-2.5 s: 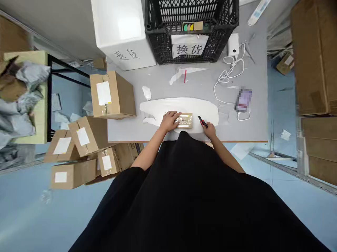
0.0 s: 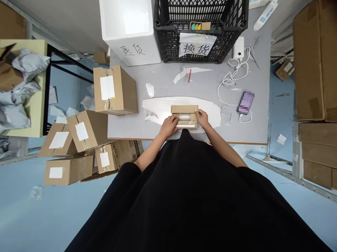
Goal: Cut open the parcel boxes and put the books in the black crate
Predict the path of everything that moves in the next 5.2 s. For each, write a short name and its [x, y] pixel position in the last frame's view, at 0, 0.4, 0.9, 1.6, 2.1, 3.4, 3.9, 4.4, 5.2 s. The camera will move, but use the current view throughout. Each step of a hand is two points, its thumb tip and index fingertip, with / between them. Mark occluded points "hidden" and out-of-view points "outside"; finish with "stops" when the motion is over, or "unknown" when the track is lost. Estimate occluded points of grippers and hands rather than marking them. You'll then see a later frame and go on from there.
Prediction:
red and black utility knife: [210, 127] [210, 127] [210, 127] [210, 127] [210, 127] [210, 127] [210, 127] [210, 127] [210, 119]
left hand: [179, 128]/[179, 121] [175, 128]/[177, 128] [178, 136]/[182, 129] [180, 124]/[170, 107] [179, 122]/[178, 117] [176, 113]/[183, 117] [174, 115]/[176, 119] [175, 117]/[175, 112] [178, 128]/[174, 109]
right hand: [195, 109]/[197, 115] [195, 109]/[198, 115] [195, 109]/[198, 116] [202, 116]/[197, 115] [197, 118]/[191, 119] [179, 127]/[182, 115] [198, 119]/[202, 113] unknown

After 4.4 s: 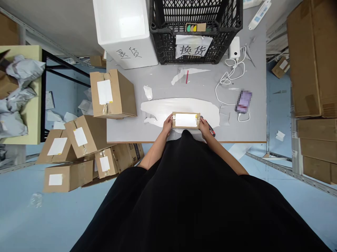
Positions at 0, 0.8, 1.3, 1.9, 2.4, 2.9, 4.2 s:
red and black utility knife: [210, 128] [209, 120] [194, 118] [189, 121] [190, 120] [190, 120] [214, 122]
left hand: [174, 119]/[174, 114] [177, 130]/[173, 111] [179, 129]/[173, 110] stops

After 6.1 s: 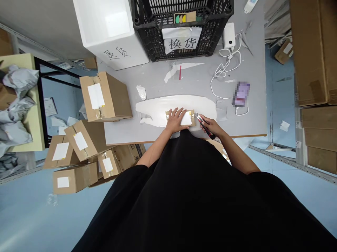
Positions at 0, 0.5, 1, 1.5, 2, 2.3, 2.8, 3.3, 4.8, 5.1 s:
red and black utility knife: [205, 127] [207, 128] [207, 131] [210, 134] [207, 127] [195, 123] [194, 121] [196, 122] [197, 116] [198, 116]
right hand: [201, 123]/[199, 115] [201, 124]/[198, 116] [202, 129]/[199, 121] [204, 131]/[201, 122] [203, 121]/[204, 123] [191, 117]/[194, 118] [191, 115]/[192, 116] [191, 120]/[194, 119] [193, 114]/[195, 113] [195, 111]/[196, 114]

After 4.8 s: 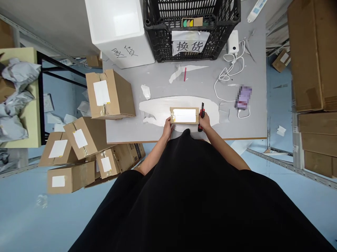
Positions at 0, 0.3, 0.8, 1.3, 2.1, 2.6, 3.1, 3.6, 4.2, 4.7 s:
red and black utility knife: [201, 117] [202, 117] [208, 124] [209, 123] [210, 122] [211, 123] [212, 125] [211, 127] stops
left hand: [170, 121]/[173, 117] [169, 122]/[170, 118] [193, 126]/[190, 107] [191, 126]/[188, 108] [192, 126]/[187, 108] [191, 125]/[187, 108] [191, 125]/[187, 109] [193, 125]/[191, 118] stops
right hand: [197, 115]/[199, 114] [200, 112]/[200, 115] [203, 121]/[202, 114] [204, 120]/[201, 113] [204, 121]/[201, 115] [206, 121]/[201, 116] [207, 123]/[203, 117] [206, 124]/[202, 119] stops

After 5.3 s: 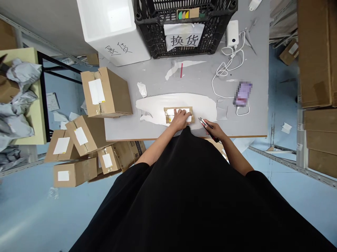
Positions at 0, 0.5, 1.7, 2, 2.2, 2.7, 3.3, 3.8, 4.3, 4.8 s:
red and black utility knife: [209, 130] [201, 123] hidden hidden hidden hidden hidden hidden hidden [198, 129]
left hand: [188, 122]/[190, 116] [186, 124]/[188, 123] [166, 112]/[170, 106] [166, 111]/[168, 107] [166, 108]/[164, 101] [168, 108]/[169, 107] [168, 115]/[166, 105] [164, 114]/[163, 112] [161, 114]/[160, 112] [175, 113]/[177, 112]
right hand: [204, 126]/[202, 120] [202, 125]/[202, 120] [187, 108]/[189, 105] [191, 107]/[190, 108] [189, 107]/[191, 107] [185, 110]/[190, 106] [192, 112]/[192, 106] [195, 111]/[194, 111] [197, 112]/[197, 108] [185, 114]/[181, 112]

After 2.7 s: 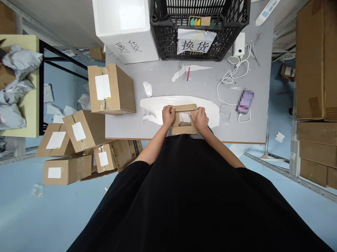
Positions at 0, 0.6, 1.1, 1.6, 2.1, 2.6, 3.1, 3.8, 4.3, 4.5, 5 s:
small cardboard parcel box: [185, 119] [185, 118] [184, 118] [184, 118] [185, 117] [185, 119] [185, 121] [188, 127] [184, 121] [185, 123] [207, 103]
book in translucent white wrapping: [185, 118] [185, 117] [184, 118] [184, 118] [185, 117] [185, 119] [185, 120] [183, 109] [165, 95] [163, 99] [175, 112]
left hand: [174, 109]/[174, 108] [173, 116]/[173, 107] [169, 115]/[168, 113] [167, 115]/[165, 113] [181, 115]/[182, 114] [181, 115]/[183, 113] [180, 121]/[181, 119] [177, 115]/[177, 110] [163, 105]/[161, 101] [161, 107]/[160, 104] [172, 118]/[169, 116]
right hand: [191, 113]/[196, 109] [198, 115]/[198, 110] [200, 114]/[199, 114] [202, 115]/[202, 111] [190, 117]/[186, 114] [188, 115]/[186, 113] [189, 120]/[188, 118] [190, 100]/[188, 98] [190, 111]/[189, 110] [197, 113]/[194, 113] [218, 110]/[219, 107]

